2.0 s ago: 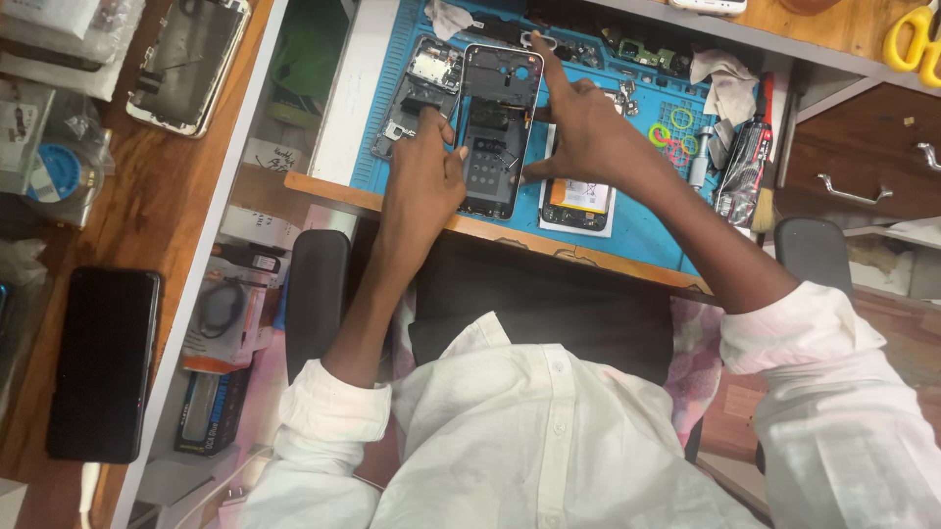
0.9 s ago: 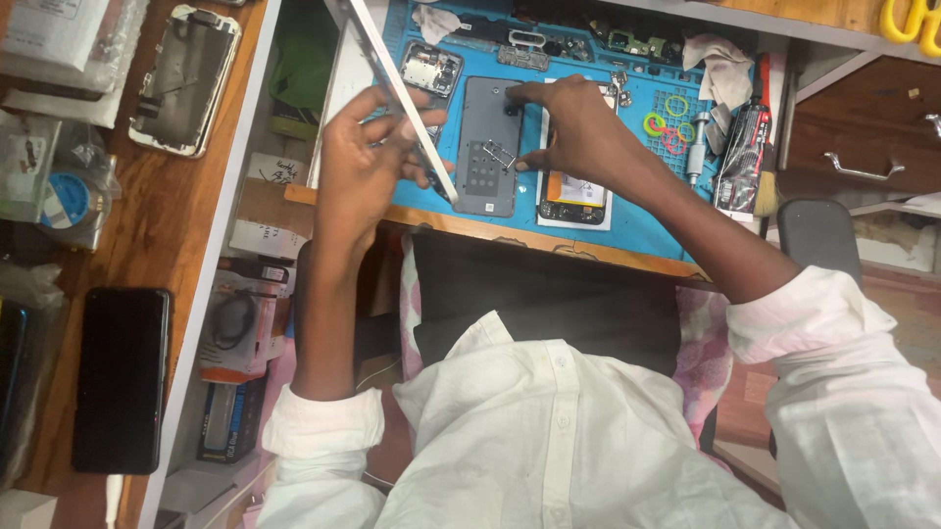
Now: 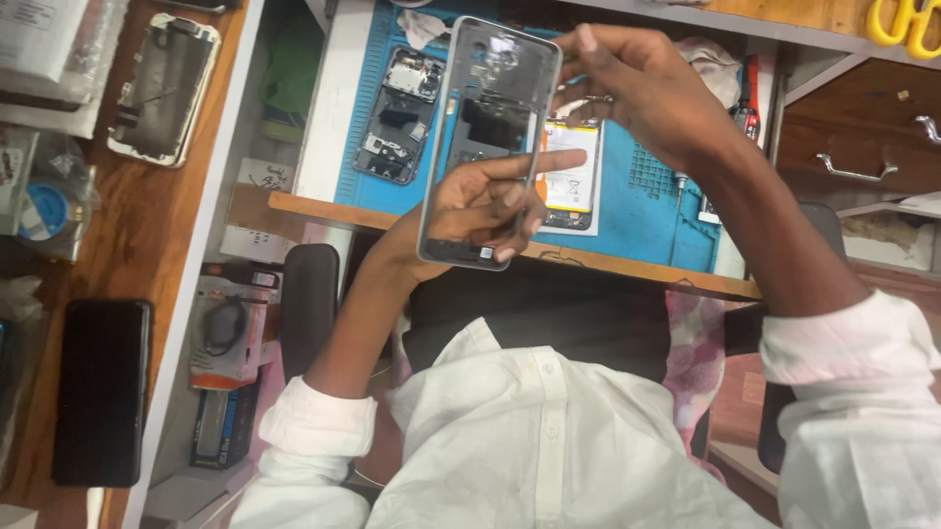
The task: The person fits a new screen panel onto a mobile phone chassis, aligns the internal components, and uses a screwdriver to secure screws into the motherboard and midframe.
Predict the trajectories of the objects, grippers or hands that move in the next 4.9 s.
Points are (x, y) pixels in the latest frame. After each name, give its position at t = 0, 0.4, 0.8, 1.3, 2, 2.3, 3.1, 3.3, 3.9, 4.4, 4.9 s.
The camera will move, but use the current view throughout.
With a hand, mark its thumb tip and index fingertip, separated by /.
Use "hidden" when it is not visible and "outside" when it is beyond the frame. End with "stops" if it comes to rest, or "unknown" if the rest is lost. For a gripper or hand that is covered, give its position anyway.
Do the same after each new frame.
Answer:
grey phone midframe: (490, 143) (584, 136) (575, 145) (580, 146) (576, 136) (576, 151) (570, 147) stops
left hand: (527, 183)/(575, 160) (540, 142)/(549, 128) (542, 159)/(540, 137) (561, 180)/(555, 147) (540, 175)/(557, 154) (540, 201)/(558, 183) (530, 202)/(550, 188) (531, 203)/(551, 188) stops
right hand: (587, 51)/(553, 63) (635, 87)/(618, 62) (615, 96)/(614, 63) (617, 97)/(605, 79) (621, 125)/(617, 116) (588, 158)/(588, 100) (597, 119)/(578, 122) stops

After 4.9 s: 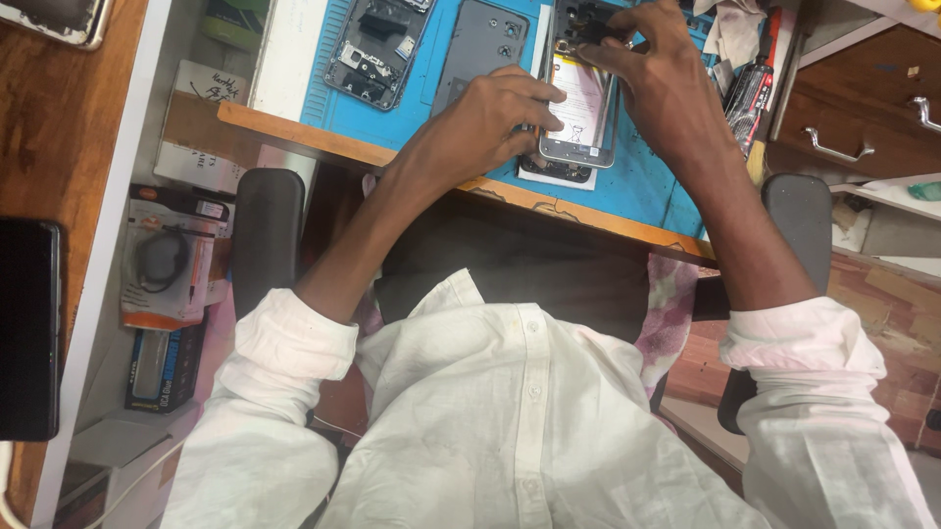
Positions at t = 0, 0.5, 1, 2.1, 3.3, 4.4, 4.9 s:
left hand: (537, 143)/(558, 126) (536, 143)/(558, 128) (533, 146)/(552, 136) (528, 184)/(540, 94) (553, 146)/(556, 103) (547, 163)/(551, 73) (533, 166)/(542, 64)
right hand: (615, 52)/(592, 54) (615, 66)/(591, 63) (626, 72)/(583, 64) (622, 58)/(612, 45) (585, 143)/(595, 114) (581, 132)/(585, 102) (597, 116)/(613, 71)

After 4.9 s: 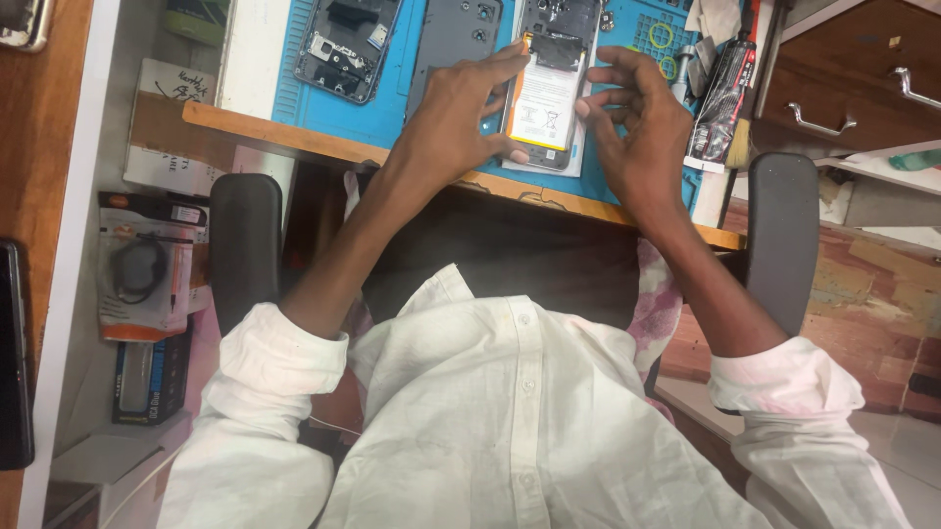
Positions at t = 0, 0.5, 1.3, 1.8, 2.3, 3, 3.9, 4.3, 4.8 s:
left hand: (520, 159)/(526, 53) (517, 164)/(525, 85) (522, 129)/(527, 41) (521, 134)/(519, 53) (503, 110)/(512, 61) (520, 133)/(524, 89) (529, 175)/(532, 101) stops
right hand: (584, 107)/(599, 60) (605, 55)/outside (551, 80)/(561, 45) (536, 85)/(547, 64) (536, 89)/(536, 58) (576, 76)/(568, 39) (593, 115)/(604, 50) (596, 105)/(598, 39) (597, 97)/(594, 77)

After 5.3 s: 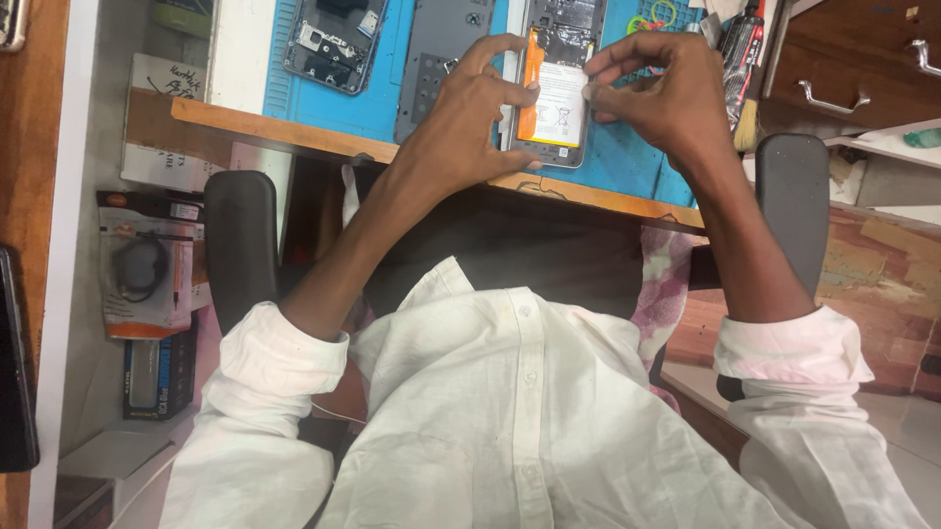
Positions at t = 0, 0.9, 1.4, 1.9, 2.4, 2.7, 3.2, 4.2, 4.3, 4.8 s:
grey phone midframe: (560, 76) (557, 76) (558, 75) (560, 78) (560, 76) (561, 77) (554, 77) (577, 73) (575, 93) (562, 151)
phone screen assembly with battery: (559, 82) (557, 82) (556, 81) (559, 84) (560, 82) (561, 83) (554, 84) (576, 81) (574, 99) (560, 157)
white printed foam sleeve: (513, 63) (513, 63) (513, 63) (513, 63) (513, 63) (513, 63) (513, 63) (526, 52) (518, 53) (569, 29)
left hand: (529, 167)/(532, 101) (529, 171)/(531, 103) (528, 168)/(532, 100) (529, 169)/(533, 99) (532, 170)/(531, 99) (528, 155)/(532, 91) (521, 168)/(521, 61) (532, 92)/outside (503, 37)/outside (541, 57)/(516, 118)
right hand: (593, 90)/(597, 66) (586, 124)/(592, 81) (580, 122)/(587, 84) (585, 143)/(593, 86) (581, 140)/(591, 79) (588, 130)/(624, 20) (599, 67)/(608, 4) (639, 14)/(612, 23) (629, 33)/(610, 44) (635, 58)/(582, 80)

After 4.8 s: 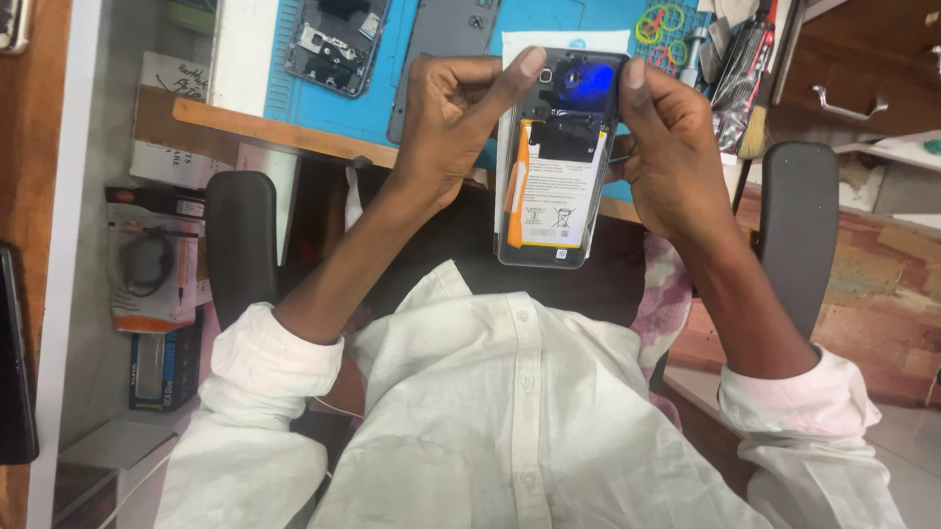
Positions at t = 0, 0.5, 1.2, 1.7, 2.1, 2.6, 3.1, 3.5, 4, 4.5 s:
grey phone midframe: (560, 159) (555, 161) (540, 144) (556, 139) (552, 124) (538, 126) (510, 87) (532, 99) (507, 116) (488, 98)
phone screen assembly with battery: (559, 165) (553, 167) (538, 149) (554, 145) (550, 130) (538, 132) (510, 93) (532, 107) (506, 119) (488, 103)
white printed foam sleeve: (559, 47) (560, 51) (569, 24) (580, 17) outside (540, 5) (563, 96) (597, 91) (564, 115) (542, 99)
left hand: (539, 63)/(515, 123) (535, 74)/(519, 124) (515, 50)/(531, 60) (530, 98)/(541, 86) (519, 72)/(531, 68) (499, 64)/(516, 77) (448, 40)/(473, 28) (481, 46)/(502, 56) (460, 60)/(481, 40) (436, 47)/(479, 31)
right hand: (636, 66)/(582, 86) (641, 80)/(605, 94) (594, 117)/(560, 112) (606, 104)/(578, 91) (600, 116)/(564, 99) (584, 114)/(541, 121) (552, 161)/(518, 147) (583, 133)/(555, 118) (531, 193)/(541, 117) (515, 213)/(511, 153)

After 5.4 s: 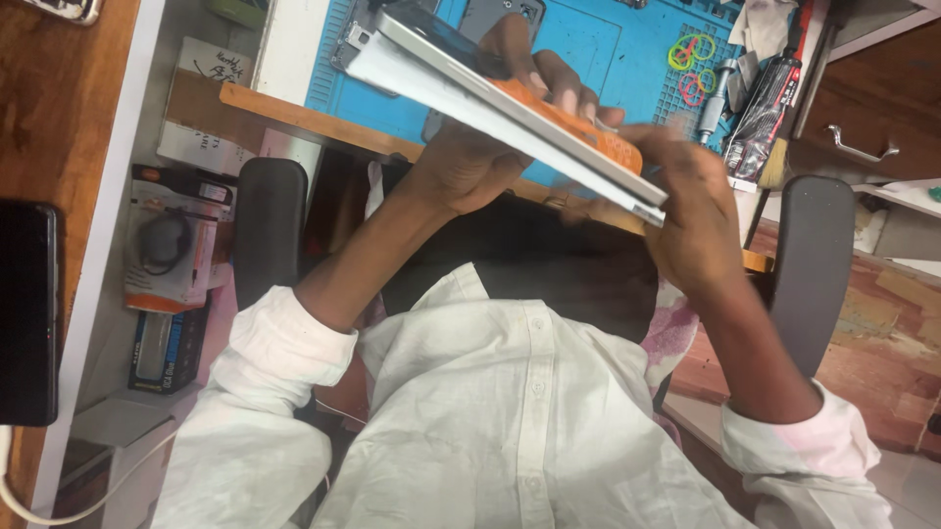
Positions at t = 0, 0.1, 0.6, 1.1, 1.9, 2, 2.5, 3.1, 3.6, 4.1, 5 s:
grey phone midframe: (522, 106) (522, 81) (562, 108) (553, 121) (555, 143) (566, 141) hidden hidden hidden hidden hidden
phone screen assembly with battery: (525, 101) (525, 82) (564, 109) (556, 123) (555, 145) (566, 144) (648, 121) (619, 139) (615, 136) (610, 141) (627, 151)
white printed foam sleeve: (497, 125) (499, 100) (546, 126) (537, 144) (549, 178) (565, 173) (576, 118) (518, 108) (502, 129) (515, 126) (506, 139)
left hand: (533, 144)/(532, 95) (535, 116)/(544, 71) (565, 142)/(532, 94) (579, 155)/(542, 116) (612, 158)/(566, 140) (612, 182)/(571, 151) (557, 105)/(568, 42) (465, 30)/(512, 14) (468, 51)/(529, 37) (481, 53)/(536, 28) (473, 44)/(542, 46)
right hand: (675, 143)/(606, 146) (701, 163)/(658, 103) (664, 161)/(715, 130) (641, 158)/(678, 138) (637, 174)/(657, 146) (644, 169)/(663, 139) (744, 114)/(631, 72) (681, 140)/(581, 131) (694, 141)/(567, 150) (673, 157)/(576, 143) (702, 155)/(572, 152)

